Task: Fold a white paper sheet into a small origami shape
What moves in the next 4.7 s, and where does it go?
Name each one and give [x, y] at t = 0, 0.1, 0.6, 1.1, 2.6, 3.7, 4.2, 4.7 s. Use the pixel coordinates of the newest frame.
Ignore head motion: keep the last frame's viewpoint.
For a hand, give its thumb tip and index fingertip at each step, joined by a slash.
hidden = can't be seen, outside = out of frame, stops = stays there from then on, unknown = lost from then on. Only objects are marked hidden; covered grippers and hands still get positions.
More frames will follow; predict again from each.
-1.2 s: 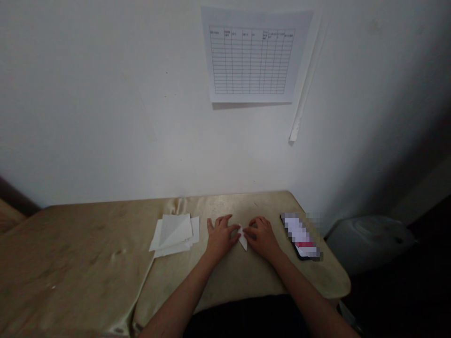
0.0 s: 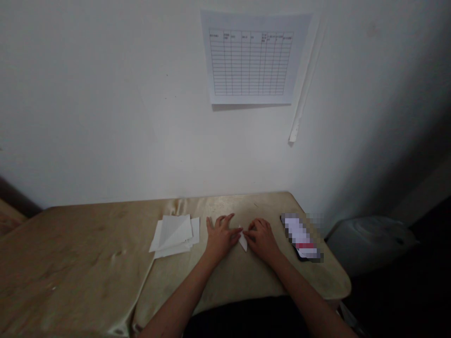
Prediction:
right hand: [246, 235]/[243, 236] [246, 235]/[243, 234] [246, 236]/[242, 231] [247, 237]/[240, 228] [248, 237]/[248, 235] [248, 238]/[247, 237] [247, 243]/[247, 237] [246, 248]/[246, 235]

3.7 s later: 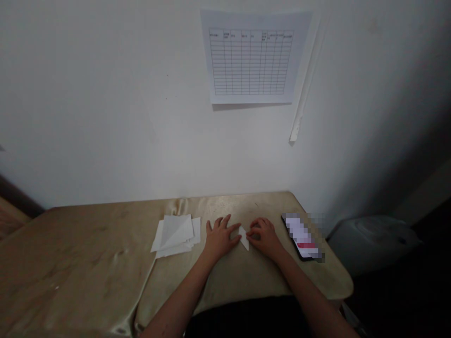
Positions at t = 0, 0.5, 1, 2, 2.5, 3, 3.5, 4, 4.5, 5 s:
folded white origami paper: [244, 238] [244, 239] [244, 238] [244, 233] [247, 224] [246, 228] [247, 232] stops
left hand: [240, 237]/[241, 225] [240, 237]/[245, 229] [239, 237]/[244, 228] [236, 233]/[238, 231] [237, 235]/[240, 223] [241, 238]/[245, 228] [243, 239]/[247, 232] stops
right hand: [249, 238]/[248, 237] [248, 242]/[248, 236] [247, 247]/[247, 235] [250, 237]/[250, 236] [257, 230]/[256, 230] [253, 232]/[247, 231] [254, 233]/[246, 229] [251, 236]/[246, 231] stops

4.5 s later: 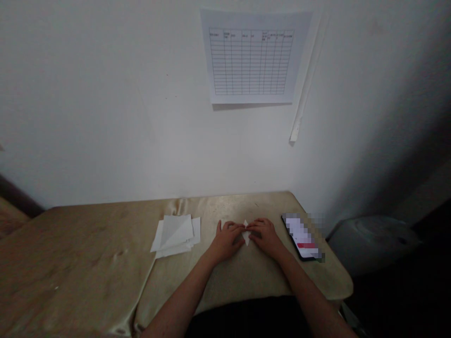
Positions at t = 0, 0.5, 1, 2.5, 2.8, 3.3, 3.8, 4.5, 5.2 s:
left hand: [243, 243]/[247, 231] [243, 241]/[244, 232] [241, 239]/[245, 231] [244, 242]/[244, 241] [244, 241]/[245, 241] [242, 237]/[245, 238] [245, 240]/[243, 236] stops
right hand: [252, 236]/[246, 230] [251, 236]/[245, 230] [252, 235]/[244, 231] [252, 239]/[248, 240] [252, 239]/[248, 239] [251, 238]/[247, 238] [252, 237]/[248, 237] stops

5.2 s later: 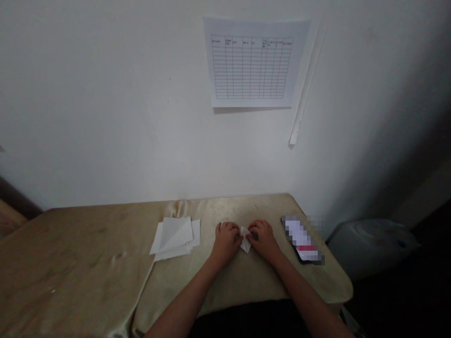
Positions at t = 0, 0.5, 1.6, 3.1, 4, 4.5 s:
left hand: [241, 237]/[242, 237] [241, 237]/[241, 231] [240, 238]/[241, 234] [242, 244]/[242, 234] [243, 247]/[241, 234] [245, 253]/[242, 233]

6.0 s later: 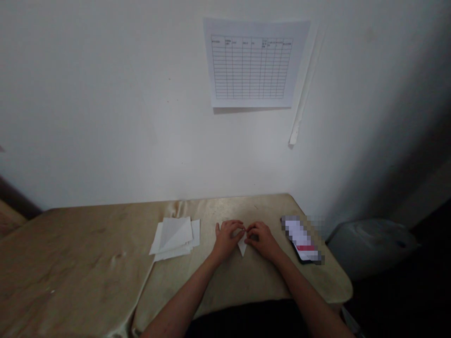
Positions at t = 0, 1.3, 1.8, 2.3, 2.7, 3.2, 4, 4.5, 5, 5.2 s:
left hand: [242, 231]/[245, 230] [242, 233]/[242, 232] [241, 233]/[242, 232] [239, 228]/[239, 230] [240, 229]/[240, 229] [243, 234]/[243, 234] [242, 234]/[242, 232] [240, 230]/[240, 230] [236, 225]/[238, 226] [236, 226]/[237, 224]
right hand: [246, 242]/[246, 240] [246, 235]/[246, 236] [246, 238]/[245, 239] [246, 239]/[245, 239] [247, 238]/[247, 238] [247, 236]/[245, 236] [247, 237]/[246, 237] [247, 239]/[246, 239] [248, 237]/[247, 237] [251, 232]/[249, 233]

